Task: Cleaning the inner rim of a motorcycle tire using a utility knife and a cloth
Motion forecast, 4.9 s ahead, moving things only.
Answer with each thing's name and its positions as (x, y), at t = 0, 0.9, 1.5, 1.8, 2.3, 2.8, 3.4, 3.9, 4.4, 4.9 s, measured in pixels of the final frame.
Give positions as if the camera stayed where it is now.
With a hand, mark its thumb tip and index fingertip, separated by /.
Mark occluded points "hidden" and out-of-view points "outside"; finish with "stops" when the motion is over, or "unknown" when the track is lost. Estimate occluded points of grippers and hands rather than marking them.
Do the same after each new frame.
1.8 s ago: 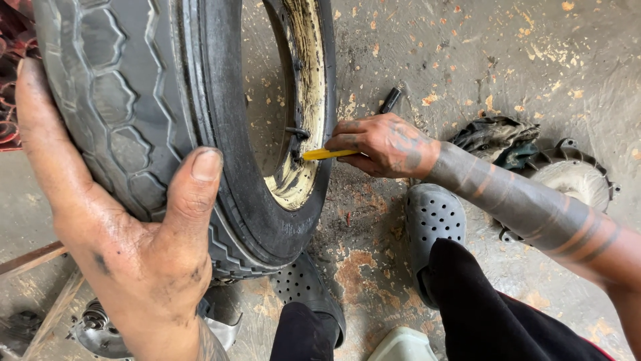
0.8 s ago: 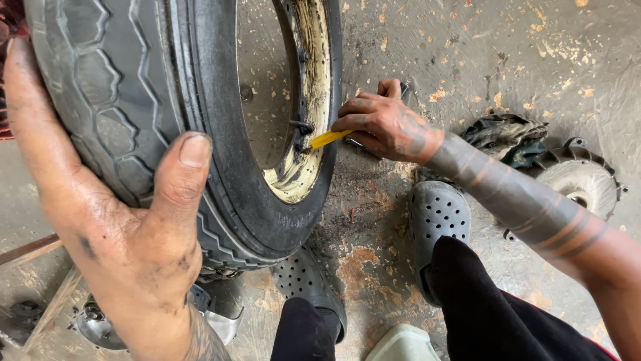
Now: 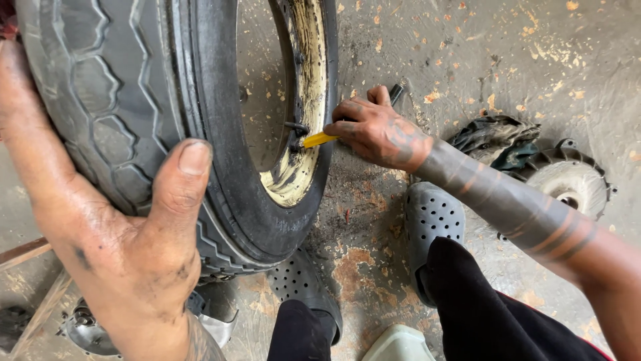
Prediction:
black tire with cream rim: (198, 105) (190, 108) (189, 107) (188, 106) (191, 104) (191, 98) (198, 94) (201, 77) (239, 61) (251, 50)
yellow utility knife: (330, 135) (329, 137) (326, 141) (324, 140) (326, 147) (326, 150) (326, 154) (327, 158) (329, 157) (332, 159)
left hand: (205, 146)/(16, 43) (183, 144)/(13, 48) (183, 142)/(12, 46) (181, 146)/(9, 46) (184, 147)/(13, 49) (173, 150)/(19, 75) (190, 164)/(21, 60) (192, 173)/(40, 80) (246, 198)/(104, 123) (262, 195)/(119, 122)
right hand: (336, 137)/(327, 134) (336, 139)/(327, 135) (336, 139)/(325, 139) (334, 136)/(324, 140) (338, 142)/(326, 142) (336, 143)/(325, 145) (330, 149)/(323, 149) (335, 155)/(325, 154) (338, 159)/(336, 159) (344, 165)/(337, 158)

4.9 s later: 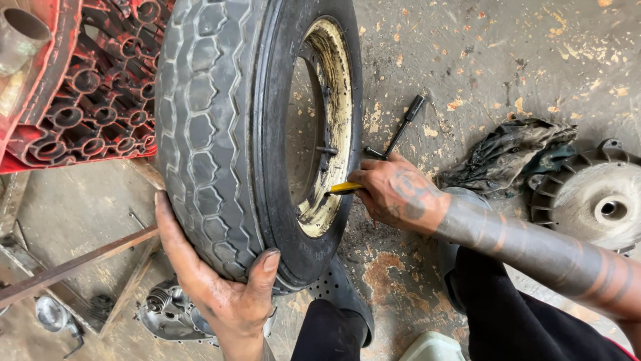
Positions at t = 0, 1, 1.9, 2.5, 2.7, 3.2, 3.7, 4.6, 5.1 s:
left hand: (273, 254)/(166, 202) (266, 253)/(164, 203) (268, 256)/(164, 204) (265, 256)/(162, 205) (265, 258)/(160, 205) (260, 259)/(157, 208) stops
right hand: (365, 193)/(359, 185) (361, 194)/(354, 191) (360, 192)/(351, 184) (356, 189)/(355, 188) (357, 193)/(352, 191) (357, 186)/(356, 187) (358, 181)/(359, 184) (358, 190)/(359, 190) (358, 191)/(355, 193)

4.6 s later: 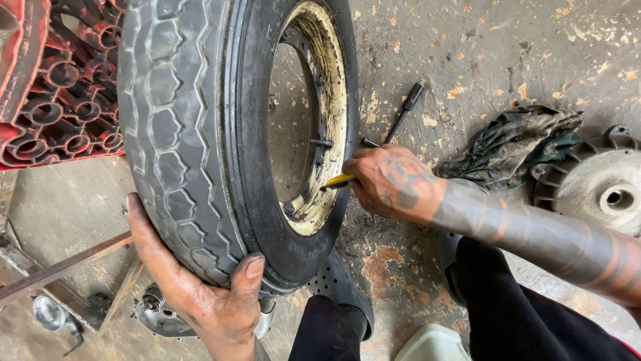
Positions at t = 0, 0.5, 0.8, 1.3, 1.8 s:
yellow utility knife: (348, 178) (348, 181) (346, 178) (342, 174) (340, 164)
right hand: (356, 180)/(357, 179) (355, 181)/(352, 182) (351, 177)/(352, 177) (352, 174)/(347, 171) (349, 167)/(351, 165)

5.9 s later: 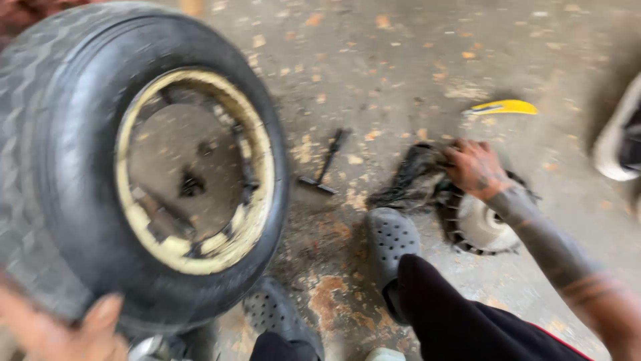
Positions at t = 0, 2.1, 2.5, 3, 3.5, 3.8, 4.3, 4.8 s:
black tire with cream rim: (115, 168) (204, 204) (191, 195) (167, 201) (169, 196) (163, 200) (160, 193) (161, 193)
dark greasy cloth: (416, 178) (307, 251) (278, 248) (271, 241) (267, 229) (256, 260) (258, 229) (289, 242)
left hand: (110, 299)/outside (255, 335)/(146, 320) (244, 324)/(128, 304) (210, 334)/(99, 320) (223, 334)/(108, 319) (209, 336)/(93, 321) (211, 325)/(94, 317) (200, 328)/(89, 315)
right hand: (453, 170)/(448, 151) (274, 213)/(268, 209) (268, 244)/(260, 241) (271, 245)/(265, 241) (274, 227)/(269, 228) (257, 262)/(259, 260) (264, 227)/(260, 228) (292, 238)/(282, 232)

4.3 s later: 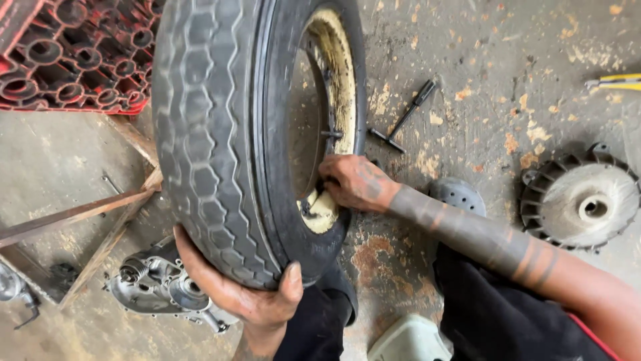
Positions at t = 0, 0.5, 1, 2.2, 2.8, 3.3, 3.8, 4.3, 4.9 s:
black tire with cream rim: (260, 128) (261, 128) (258, 128) (251, 129) (258, 122) (242, 148) (278, 162) (297, 158) (264, 160)
dark greasy cloth: (324, 183) (353, 204) (340, 220) (327, 229) (361, 207) (364, 192) (365, 170) (361, 228) (358, 189)
left hand: (293, 272)/(188, 236) (283, 273)/(184, 234) (282, 274)/(178, 233) (267, 263)/(164, 223) (271, 290)/(179, 212) (253, 279)/(196, 226) (304, 304)/(225, 211) (317, 303)/(235, 201) (277, 305)/(202, 219)
right hand: (331, 183)/(327, 183) (357, 201)/(348, 192) (351, 226)/(344, 224) (338, 234)/(331, 232) (356, 178)/(353, 169) (359, 195)/(353, 187) (343, 195)/(337, 193) (349, 192)/(344, 191) (346, 215)/(328, 205)

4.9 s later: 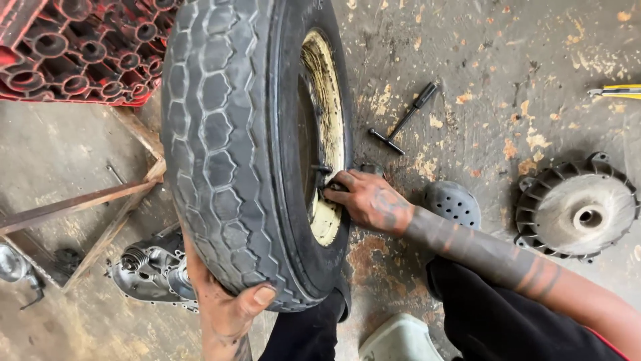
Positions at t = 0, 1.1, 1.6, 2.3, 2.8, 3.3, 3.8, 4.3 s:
black tire with cream rim: (258, 142) (249, 153) (242, 148) (237, 148) (257, 154) (248, 154) (244, 157) (239, 156)
dark greasy cloth: (356, 175) (347, 208) (331, 182) (339, 179) (343, 189) (338, 207) (336, 213) (356, 186)
left hand: (268, 287)/(195, 202) (253, 306)/(185, 233) (245, 304)/(179, 241) (233, 314)/(176, 257) (263, 317)/(194, 248) (245, 313)/(187, 246) (240, 316)/(183, 251) (242, 319)/(182, 258)
right hand: (343, 201)/(325, 191) (333, 238)/(316, 226) (341, 189)/(329, 177) (344, 193)/(329, 178) (352, 204)/(334, 189) (342, 225)/(325, 218) (335, 241)/(319, 234) (328, 217)/(314, 207)

